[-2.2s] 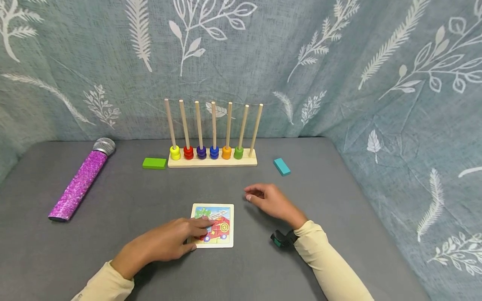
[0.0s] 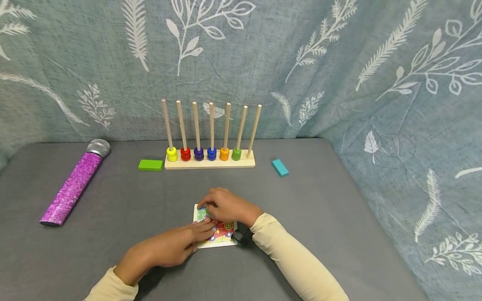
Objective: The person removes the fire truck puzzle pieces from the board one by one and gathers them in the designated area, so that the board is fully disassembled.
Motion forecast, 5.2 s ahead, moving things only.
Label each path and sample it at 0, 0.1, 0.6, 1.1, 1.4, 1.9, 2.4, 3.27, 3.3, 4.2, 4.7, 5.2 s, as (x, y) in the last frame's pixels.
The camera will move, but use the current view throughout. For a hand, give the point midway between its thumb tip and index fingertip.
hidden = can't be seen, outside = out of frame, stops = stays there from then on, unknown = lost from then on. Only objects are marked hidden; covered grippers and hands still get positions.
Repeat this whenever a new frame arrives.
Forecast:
puzzle piece with green tree: (203, 213) (202, 214) (203, 213) (203, 210) (205, 210) (204, 212) (212, 205) (243, 187) (244, 187) (251, 184) stops
right hand: (195, 205) (195, 205) (195, 204) (195, 203) (194, 203) (196, 204) (206, 197) (235, 181) (236, 181) (242, 178) (240, 178) (233, 182)

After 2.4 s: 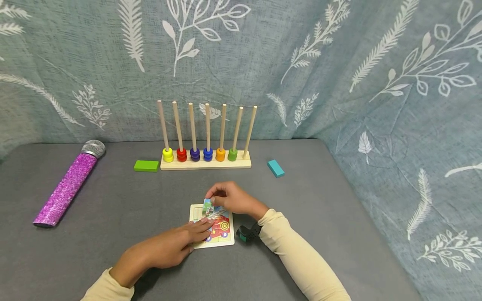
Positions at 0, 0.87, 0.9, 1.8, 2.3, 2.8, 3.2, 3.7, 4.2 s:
puzzle piece with green tree: (208, 206) (239, 187) (240, 187) (247, 185) stops
right hand: (202, 198) (232, 181) (232, 181) (239, 178) (236, 178) (229, 182) (219, 191) (205, 201) (200, 205)

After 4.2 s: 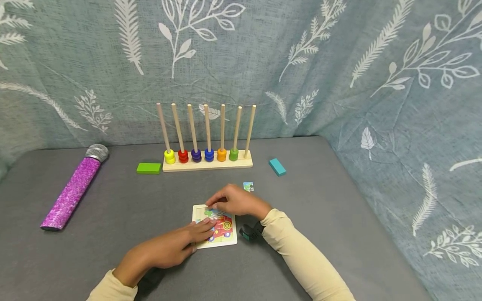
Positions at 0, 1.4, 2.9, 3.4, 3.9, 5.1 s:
puzzle piece with leaves and sky: (214, 213) (211, 214) (213, 212) (215, 206) (228, 201) (257, 189)
right hand: (202, 205) (194, 207) (204, 206) (206, 201) (218, 195) (247, 183)

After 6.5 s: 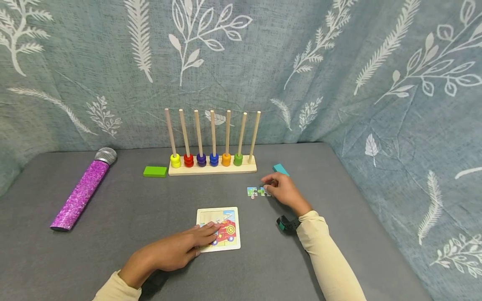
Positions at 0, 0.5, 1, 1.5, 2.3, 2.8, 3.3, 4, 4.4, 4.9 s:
right hand: (253, 184) (245, 192) (233, 204) (222, 210) (216, 212) (215, 213) (215, 208) (218, 209) (218, 212) (221, 207)

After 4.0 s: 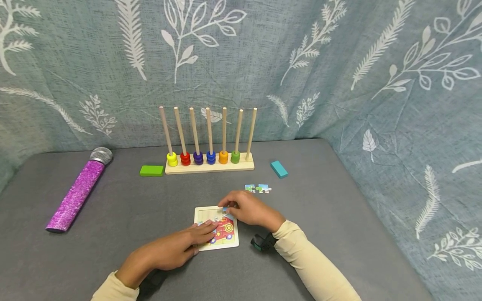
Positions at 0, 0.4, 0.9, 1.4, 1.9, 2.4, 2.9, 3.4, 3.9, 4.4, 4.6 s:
puzzle piece with ladder and sky: (227, 212) (227, 213) (229, 210) (244, 206) (261, 198) (275, 190) stops
right hand: (216, 207) (216, 210) (219, 205) (232, 201) (249, 192) (264, 183) (266, 185) (266, 184) (265, 183) (263, 183) (258, 186)

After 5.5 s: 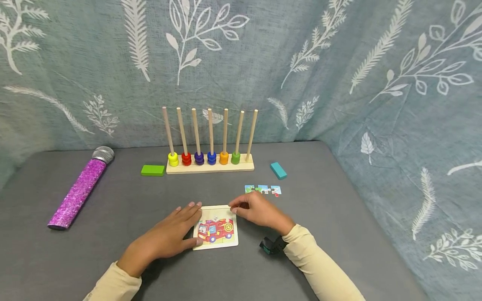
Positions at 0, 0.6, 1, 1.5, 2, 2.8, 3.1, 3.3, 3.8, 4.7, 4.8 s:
puzzle piece with truck windshield: (203, 227) (203, 227) (203, 227) (205, 227) (205, 227) (205, 227) (205, 226) (206, 226) (213, 217) (239, 200) (242, 201)
right hand: (222, 207) (207, 214) (203, 216) (202, 219) (202, 217) (200, 217) (199, 220) (199, 222) (205, 209) (231, 195) (233, 196)

